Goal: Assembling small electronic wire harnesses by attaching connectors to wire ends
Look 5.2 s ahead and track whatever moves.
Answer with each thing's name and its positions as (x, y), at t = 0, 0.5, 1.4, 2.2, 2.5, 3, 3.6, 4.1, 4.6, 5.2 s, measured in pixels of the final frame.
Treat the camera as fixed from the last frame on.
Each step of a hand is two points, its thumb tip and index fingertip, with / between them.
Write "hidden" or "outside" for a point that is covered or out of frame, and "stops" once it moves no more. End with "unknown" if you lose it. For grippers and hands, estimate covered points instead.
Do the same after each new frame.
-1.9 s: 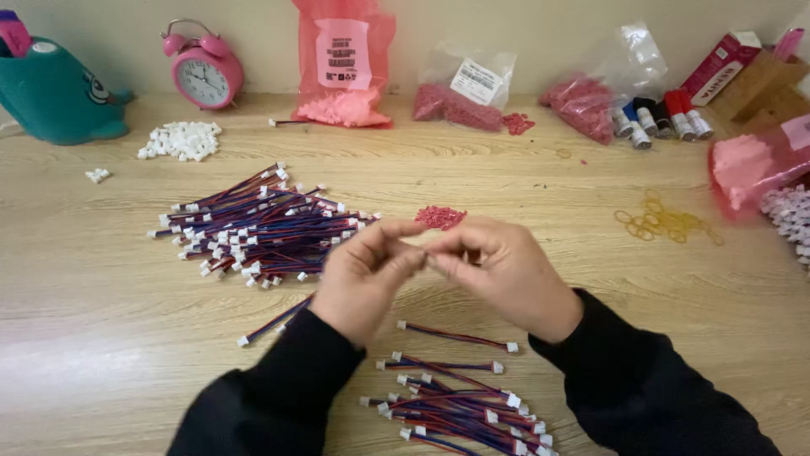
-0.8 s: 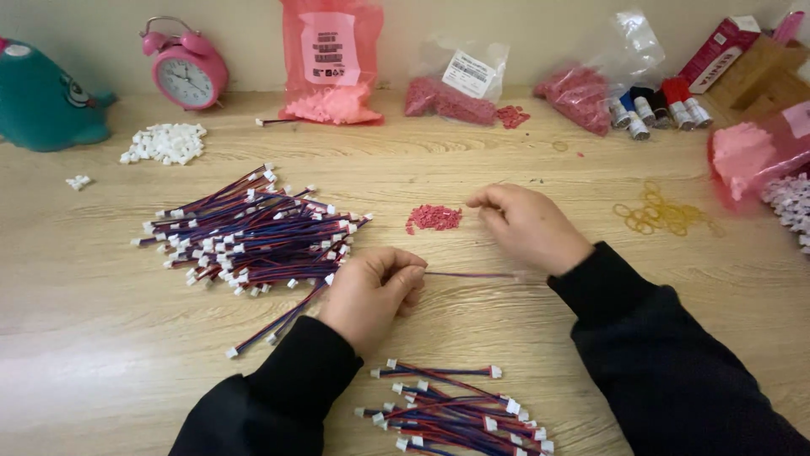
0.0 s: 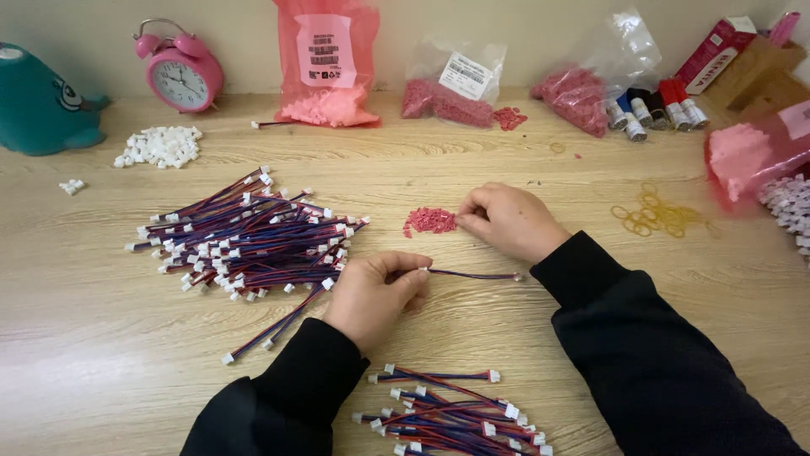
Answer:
red and blue wire harness with white connectors: (472, 276) (466, 281) (426, 261) (445, 262) (444, 263) (411, 259) (316, 292) hidden hidden hidden
red and blue wire harness with white connectors: (438, 376) (438, 376) (438, 376) (438, 376) (438, 376) (438, 376) (438, 376) (449, 338) (452, 292) (454, 277)
tiny red connector clip: (457, 219) (470, 206) (412, 257) (412, 262) (412, 264) hidden hidden hidden hidden hidden
left hand: (426, 276)/(428, 265) (421, 269)/(420, 260) (407, 258)/(400, 241) (407, 263)/(400, 238) (407, 261)/(401, 233) (399, 250)/(393, 225) (345, 294)/(357, 277) (402, 317)/(413, 305) (410, 291)/(417, 281) (411, 283)/(414, 273)
right hand: (461, 222)/(464, 217) (476, 217)/(466, 201) (420, 262)/(411, 260) (410, 268)/(406, 263) (423, 273)/(415, 267) (413, 261)/(406, 260) (447, 341)/(459, 339) (459, 342)/(468, 337) (466, 250)/(468, 243) (461, 236)/(464, 239)

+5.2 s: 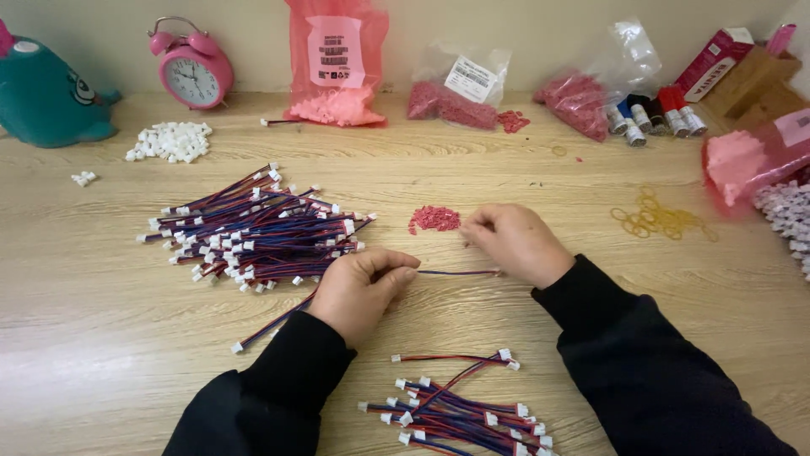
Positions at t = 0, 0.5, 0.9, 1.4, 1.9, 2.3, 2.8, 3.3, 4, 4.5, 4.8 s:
red and blue wire harness with white connectors: (456, 272) (456, 275) (448, 268) (430, 260) (430, 257) (435, 257) (444, 259) (444, 260) (444, 261) (450, 265) (452, 278)
tiny red connector clip: (465, 232) (471, 223) (475, 216) (426, 249) (417, 253) (411, 256) hidden hidden hidden hidden hidden
left hand: (414, 277)/(417, 267) (409, 278)/(415, 269) (405, 271)/(407, 261) (402, 257)/(402, 252) (402, 257)/(397, 241) (406, 258)/(399, 241) (407, 260)/(403, 237) (408, 261)/(403, 235) (411, 261)/(413, 235) (386, 259)/(387, 228) (397, 268)/(399, 239)
right hand: (463, 233)/(466, 236) (461, 246)/(464, 242) (476, 212)/(475, 211) (432, 250)/(425, 246) (425, 259)/(418, 250) (417, 258)/(415, 255) (414, 263)/(411, 255) (411, 267)/(411, 261) (419, 268)/(412, 266) (422, 266)/(408, 261) (414, 281)/(404, 278)

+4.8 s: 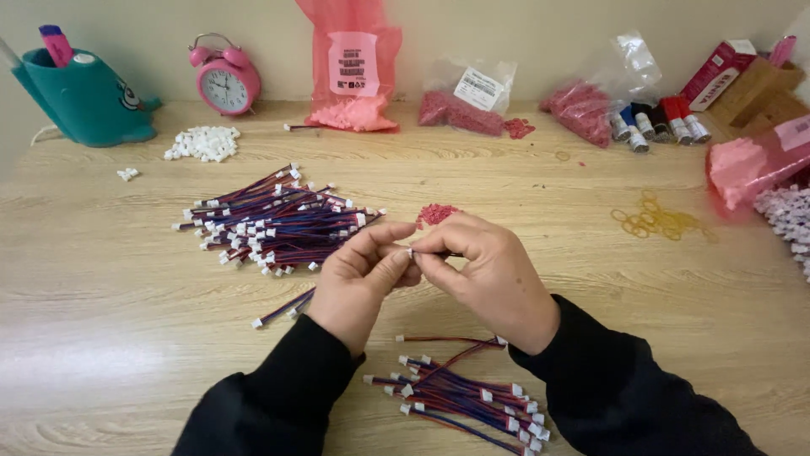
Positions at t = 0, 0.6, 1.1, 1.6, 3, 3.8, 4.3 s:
red and blue wire harness with white connectors: (453, 338) (442, 318) (444, 276) (464, 276) (448, 259) (451, 251) (455, 252)
tiny red connector clip: hidden hidden hidden hidden (437, 235) (426, 245) (418, 252)
left hand: (404, 253)/(407, 228) (295, 234)/(292, 208) (422, 273)/(425, 268) (417, 285)/(423, 273) (415, 256)/(418, 248) (417, 255)/(414, 237) (417, 255)/(415, 237)
right hand: (418, 259)/(409, 255) (434, 319)/(447, 319) (449, 266)/(452, 270) (455, 220)/(447, 222) (444, 247)/(437, 232) (421, 255)/(414, 248) (418, 256)/(418, 250)

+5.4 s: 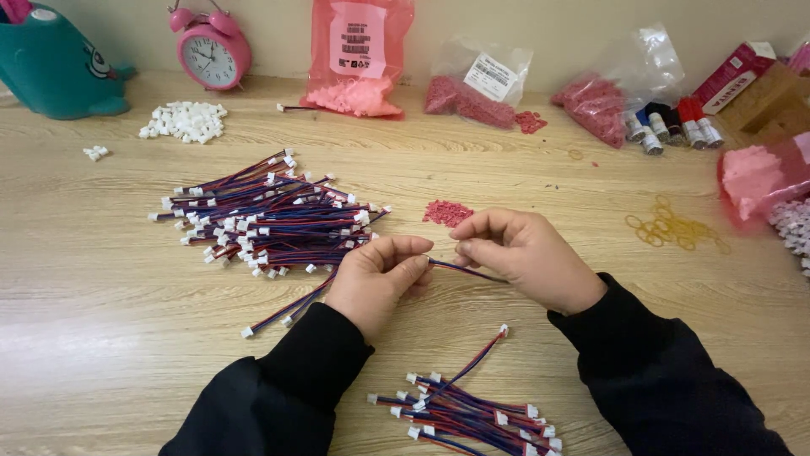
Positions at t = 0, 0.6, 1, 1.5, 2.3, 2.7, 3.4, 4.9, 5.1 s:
red and blue wire harness with white connectors: (468, 271) (468, 269) (466, 255) (468, 258) (468, 262) (405, 221) hidden hidden hidden
red and blue wire harness with white connectors: (467, 369) (467, 369) (467, 369) (467, 369) (467, 369) (467, 369) (483, 292) (466, 293) (469, 291)
tiny red connector clip: (454, 239) (452, 242) (433, 255) (433, 258) hidden hidden hidden hidden hidden
left hand: (427, 260)/(428, 247) (427, 259)/(427, 248) (426, 258)/(421, 239) (429, 260)/(424, 238) (427, 260)/(428, 231) (365, 220)/(366, 197) (434, 297)/(437, 280) (421, 267)/(427, 262) (426, 276)/(429, 266)
right hand: (458, 251)/(450, 237) (455, 255)/(451, 233) (437, 261)/(430, 255) (435, 261)/(433, 248) (438, 269)/(428, 259) (457, 272)/(451, 246) (490, 296)/(494, 299) (463, 234)/(461, 231) (452, 237)/(458, 236)

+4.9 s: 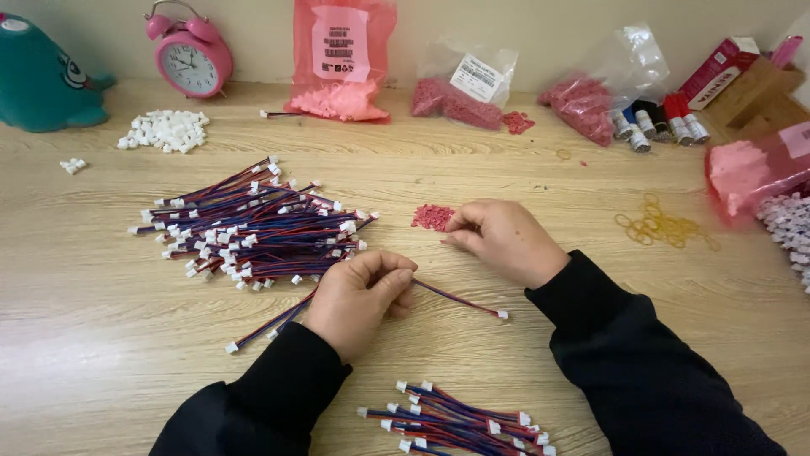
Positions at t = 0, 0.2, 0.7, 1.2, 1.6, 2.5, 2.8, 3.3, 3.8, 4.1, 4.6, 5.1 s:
red and blue wire harness with white connectors: (456, 299) (459, 297) (455, 293) (434, 271) (431, 267) (439, 267) (439, 265) (442, 263) (441, 264) hidden hidden hidden
red and blue wire harness with white connectors: hidden hidden hidden hidden hidden hidden hidden hidden hidden hidden (457, 315) (457, 283)
tiny red connector clip: hidden hidden (461, 217) (420, 257) (416, 259) hidden hidden (403, 262) hidden hidden hidden hidden
left hand: (409, 274)/(414, 269) (414, 283)/(416, 273) (404, 279)/(409, 270) (395, 264)/(399, 256) (395, 263)/(397, 255) (398, 263)/(393, 244) (396, 262)/(391, 239) (393, 259)/(387, 230) (401, 259)/(401, 234) (274, 209)/(280, 201) (419, 315)/(424, 293) (412, 289)/(417, 273)
right hand: (451, 239)/(449, 236) (440, 243)/(446, 241) (461, 219)/(466, 217) (428, 252)/(418, 254) (423, 269)/(415, 255) (403, 262)/(398, 263) (402, 265)/(407, 262) (409, 266)/(403, 263) (409, 266)/(399, 261) (434, 363)/(449, 349) (458, 318)/(459, 317) (462, 244)/(461, 235)

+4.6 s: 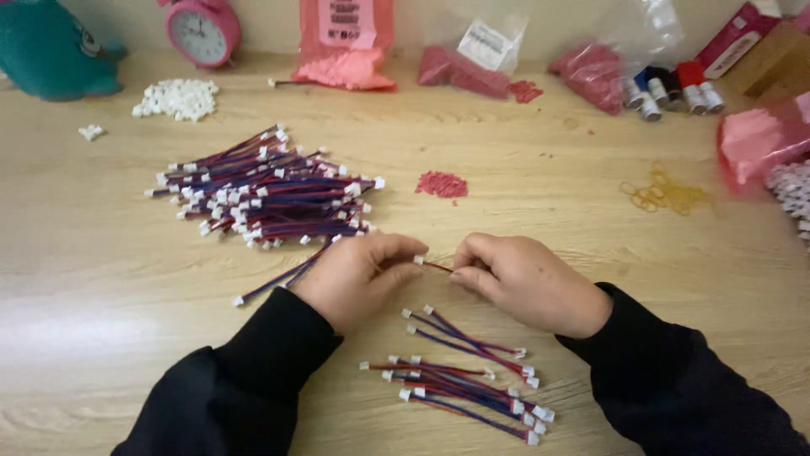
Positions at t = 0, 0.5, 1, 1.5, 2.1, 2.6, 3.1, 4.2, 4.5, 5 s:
red and blue wire harness with white connectors: (456, 271) (458, 245) (460, 241) (457, 242) (456, 242) (457, 243) (455, 241) (431, 226) (441, 221) (441, 223)
tiny red connector clip: hidden hidden hidden hidden hidden (446, 210) (452, 188) (407, 220) stops
left hand: (419, 270)/(425, 251) (414, 250)/(419, 236) (415, 247)/(422, 238) (416, 243)/(419, 238) (415, 243)/(421, 237) (416, 245)/(419, 238) (410, 235)/(413, 230) (397, 221)/(401, 214) (400, 222)/(396, 209) (402, 223)/(397, 208)
right hand: (457, 274)/(458, 274) (464, 207)/(463, 199) (457, 196)/(462, 195) (475, 192)/(473, 182) (464, 194)/(464, 198) (452, 214)/(449, 206) (454, 192)/(457, 182) (408, 225)/(410, 215) (402, 229)/(404, 218) (402, 230)/(408, 219)

